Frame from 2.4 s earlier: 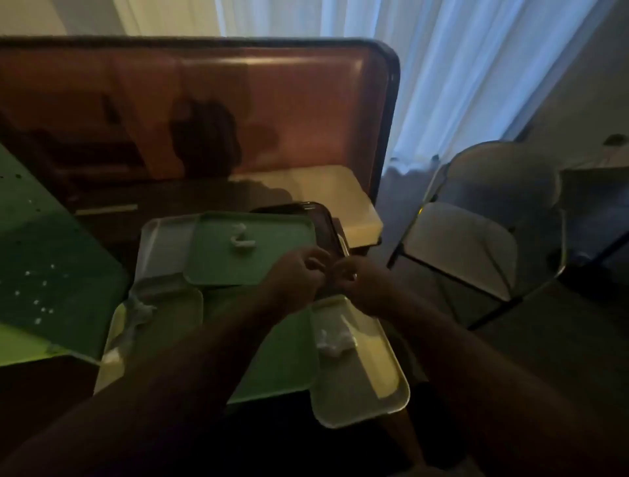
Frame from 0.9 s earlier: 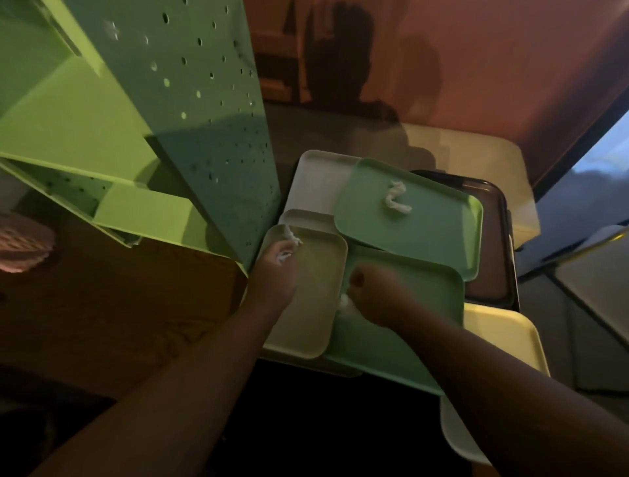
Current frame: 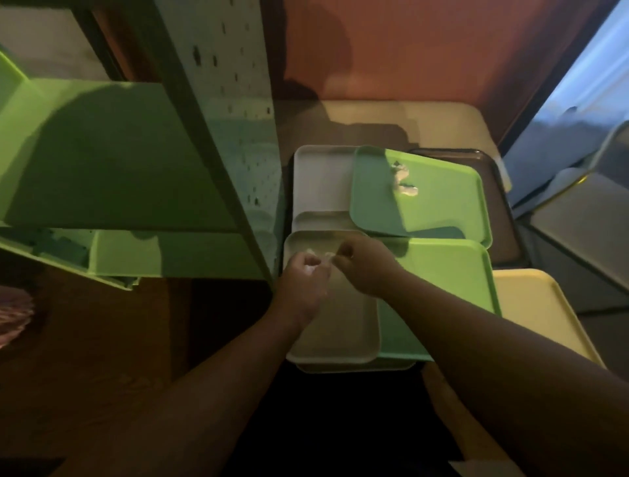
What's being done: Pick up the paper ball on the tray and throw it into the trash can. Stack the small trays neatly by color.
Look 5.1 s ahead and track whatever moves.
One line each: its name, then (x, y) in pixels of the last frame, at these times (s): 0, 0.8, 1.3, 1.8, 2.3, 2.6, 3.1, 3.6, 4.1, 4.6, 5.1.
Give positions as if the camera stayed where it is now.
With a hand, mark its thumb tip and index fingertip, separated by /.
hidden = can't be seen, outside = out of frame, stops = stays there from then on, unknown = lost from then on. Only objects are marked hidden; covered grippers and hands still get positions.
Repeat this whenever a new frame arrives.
crumpled white paper ball: (327, 259) (401, 221) (442, 227) hidden hidden hidden hidden hidden hidden hidden hidden
crumpled white paper ball: (311, 264) (404, 190) (452, 213) hidden hidden hidden hidden hidden hidden hidden hidden
twisted white paper wad: (403, 180) (396, 176) (431, 214) hidden hidden hidden (574, 430) hidden hidden hidden hidden
small pale yellow tray: (541, 315) (541, 315) (541, 315) (541, 315) (541, 315) (541, 315) (541, 315) (541, 315) (541, 315) (541, 315) (563, 344)
left hand: (326, 259)/(324, 261) (385, 212)/(403, 199) (428, 187)/(437, 215) outside outside outside (589, 436)/(590, 436) (627, 425)/(619, 417) outside (600, 334)/(584, 299) (575, 337)/(548, 281)
right hand: (333, 254)/(339, 262) (399, 197)/(390, 171) (446, 212)/(440, 209) outside outside outside (584, 428)/(565, 427) (618, 434)/(590, 422) outside (598, 323)/(587, 314) (611, 328)/(600, 326)

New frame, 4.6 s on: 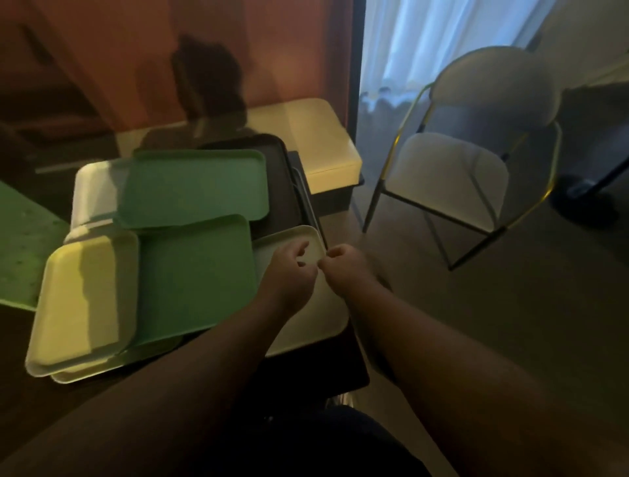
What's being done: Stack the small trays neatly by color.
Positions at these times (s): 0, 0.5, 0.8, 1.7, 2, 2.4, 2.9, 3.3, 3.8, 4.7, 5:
small pale yellow tray: (307, 305) (301, 284) (300, 240) (94, 298) (93, 300) (110, 294) (136, 274) (172, 275) (192, 278) (187, 268) (193, 208)
light green tray: (189, 278) (189, 278) (189, 278) (189, 278) (189, 278) (189, 278) (189, 278) (189, 278) (189, 278) (178, 272) (184, 210)
left hand: (311, 265)/(306, 239) (281, 274)/(271, 232) (259, 258)/(261, 224) (47, 326)/(52, 322) (41, 333)/(39, 323) (54, 312)/(44, 306) (77, 283)/(88, 280) (85, 250)/(90, 258) (119, 308)/(125, 308) (109, 274)/(78, 282) (118, 206)/(96, 209)
right hand: (322, 257)/(324, 252) (329, 258)/(327, 259) (339, 219)/(340, 218) (123, 287)/(131, 286) (130, 305)/(138, 308) (143, 278)/(155, 280) (166, 274)/(166, 264) (216, 255)/(206, 238) (232, 233)/(239, 222) (230, 244)/(246, 231) (237, 193)/(253, 182)

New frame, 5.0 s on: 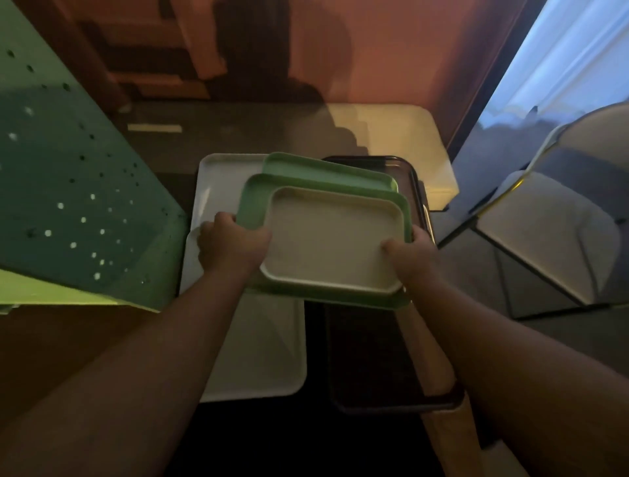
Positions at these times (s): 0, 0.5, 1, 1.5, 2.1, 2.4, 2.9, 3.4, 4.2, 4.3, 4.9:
small pale yellow tray: (333, 241) (338, 208) (333, 203) (376, 223) (391, 305) (388, 329) (393, 323) (397, 279) (376, 216) (375, 216) (392, 229)
light green tray: (322, 241) (328, 214) (323, 210) (362, 228) (384, 310) (378, 329) (382, 323) (381, 279) (367, 221) (367, 221) (376, 240)
light green tray: (330, 171) (330, 171) (333, 265) (353, 303) hidden hidden hidden hidden hidden hidden hidden
dark brown tray: (398, 177) (398, 177) (398, 177) (398, 177) (398, 177) (398, 177) (398, 177) (398, 177) (398, 177) (398, 177) (442, 194)
left hand: (266, 227)/(236, 220) (280, 200)/(259, 192) (262, 187)/(254, 192) (338, 215)/(324, 225) (345, 273)/(340, 269) (353, 307)/(325, 301) (350, 310)/(327, 291) (359, 267)/(337, 253) (345, 219)/(331, 204) (345, 218)/(322, 205) (335, 207)/(316, 222)
right hand: (387, 237)/(400, 225) (383, 215)/(396, 206) (383, 218)/(393, 226) (409, 263)/(415, 267) (442, 300)/(434, 311) (435, 318)/(431, 319) (444, 322)/(441, 326) (448, 279)/(447, 276) (422, 233)/(417, 220) (421, 234)/(420, 217) (434, 245)/(433, 250)

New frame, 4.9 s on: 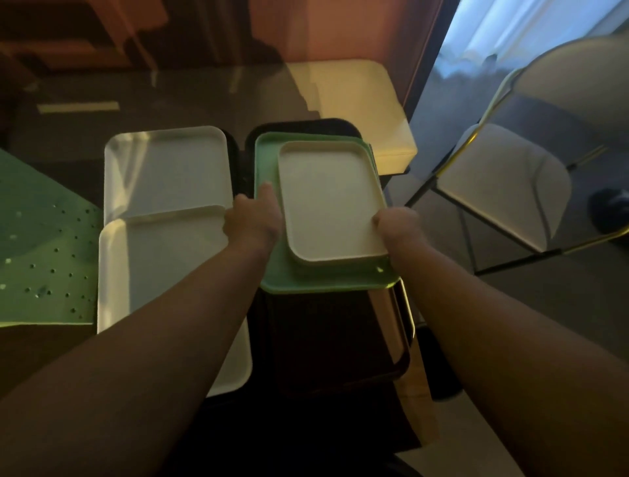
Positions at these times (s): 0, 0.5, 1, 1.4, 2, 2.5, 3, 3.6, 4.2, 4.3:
small pale yellow tray: (332, 201) (344, 276) (346, 284) (343, 279) (349, 218) (349, 244) (286, 233) (183, 324) stops
light green tray: (322, 213) (333, 298) (334, 303) (332, 300) (349, 150) (349, 195) (271, 111) (170, 312) stops
dark brown tray: (374, 157) hidden hidden hidden (364, 123) (359, 166) hidden hidden hidden hidden
dark brown tray: (336, 336) hidden hidden hidden (350, 114) (346, 146) hidden hidden hidden hidden
left hand: (261, 183)/(249, 201) (285, 278)/(258, 285) (302, 291)/(267, 295) (304, 276)/(258, 289) (300, 225)/(306, 204) (307, 229)/(293, 197) (235, 205)/(214, 200) (125, 306)/(100, 310) (124, 320)/(88, 310) (126, 323)/(87, 310)
right hand: (378, 214)/(379, 219) (391, 291)/(389, 284) (392, 305)/(393, 287) (386, 295)/(378, 293) (393, 229)/(391, 215) (398, 234)/(400, 221) (341, 221)/(337, 199) (221, 308)/(225, 291) (222, 298)/(211, 289) (223, 297)/(214, 292)

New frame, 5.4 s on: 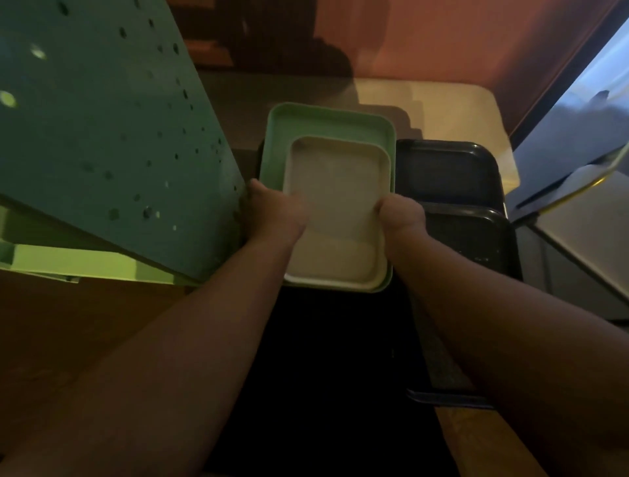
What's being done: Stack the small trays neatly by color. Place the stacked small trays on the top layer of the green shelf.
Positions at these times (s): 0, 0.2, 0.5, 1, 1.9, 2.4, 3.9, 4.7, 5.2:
small pale yellow tray: (336, 211) (330, 205) (320, 206) (319, 207) (565, 126) hidden hidden hidden hidden
light green tray: (329, 195) (324, 191) (313, 192) (319, 196) hidden hidden hidden hidden hidden
white tray: hidden (326, 277) (322, 280) (316, 287) (483, 290) hidden hidden outside hidden
white tray: hidden hidden hidden (376, 204) (450, 276) hidden outside outside hidden
left hand: (292, 188)/(251, 182) (291, 182)/(258, 181) (287, 197)/(239, 187) (289, 189)/(249, 197) (447, 69)/(441, 111) unknown
right hand: (383, 204)/(379, 204) (371, 197)/(366, 200) (354, 191)/(370, 187) (349, 200)/(352, 200) outside/(623, 88) unknown

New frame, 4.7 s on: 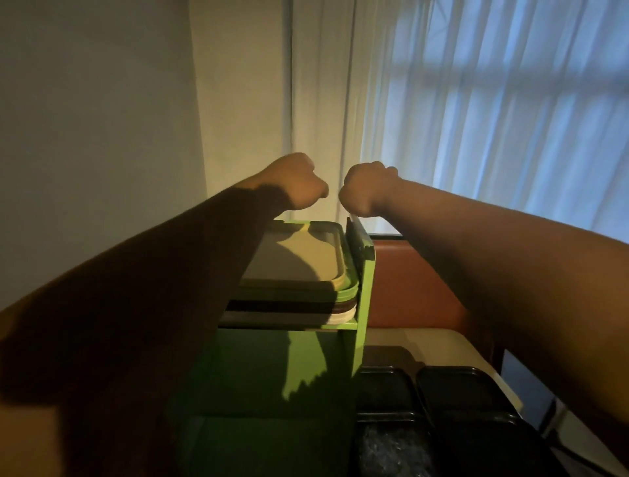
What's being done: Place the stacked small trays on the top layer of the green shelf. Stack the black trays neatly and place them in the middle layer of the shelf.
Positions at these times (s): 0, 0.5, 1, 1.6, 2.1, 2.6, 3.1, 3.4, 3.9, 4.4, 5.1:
large black tray: (486, 450) (486, 450) (486, 450) (567, 460) (542, 407) (518, 398) (517, 401) (528, 404) (561, 408) (495, 465) outside
large black tray: (464, 391) (464, 391) (464, 391) (464, 391) (464, 391) (485, 436) outside outside outside outside outside
left hand: (327, 187)/(314, 168) (482, 231)/(480, 211) (515, 467)/(491, 444) (494, 473)/(467, 452) (474, 430)/(454, 411) (461, 425)/(448, 410) (470, 439)/(442, 415) (476, 440)/(444, 414) (477, 436)/(449, 421) outside/(383, 468) outside
right hand: (357, 193)/(358, 199) (505, 252)/(493, 242) (574, 463)/(575, 455) outside (550, 423)/(546, 429) (524, 420)/(516, 412) (522, 442)/(528, 424) (544, 443)/(542, 446) (567, 427)/(566, 430) (515, 476)/outside outside

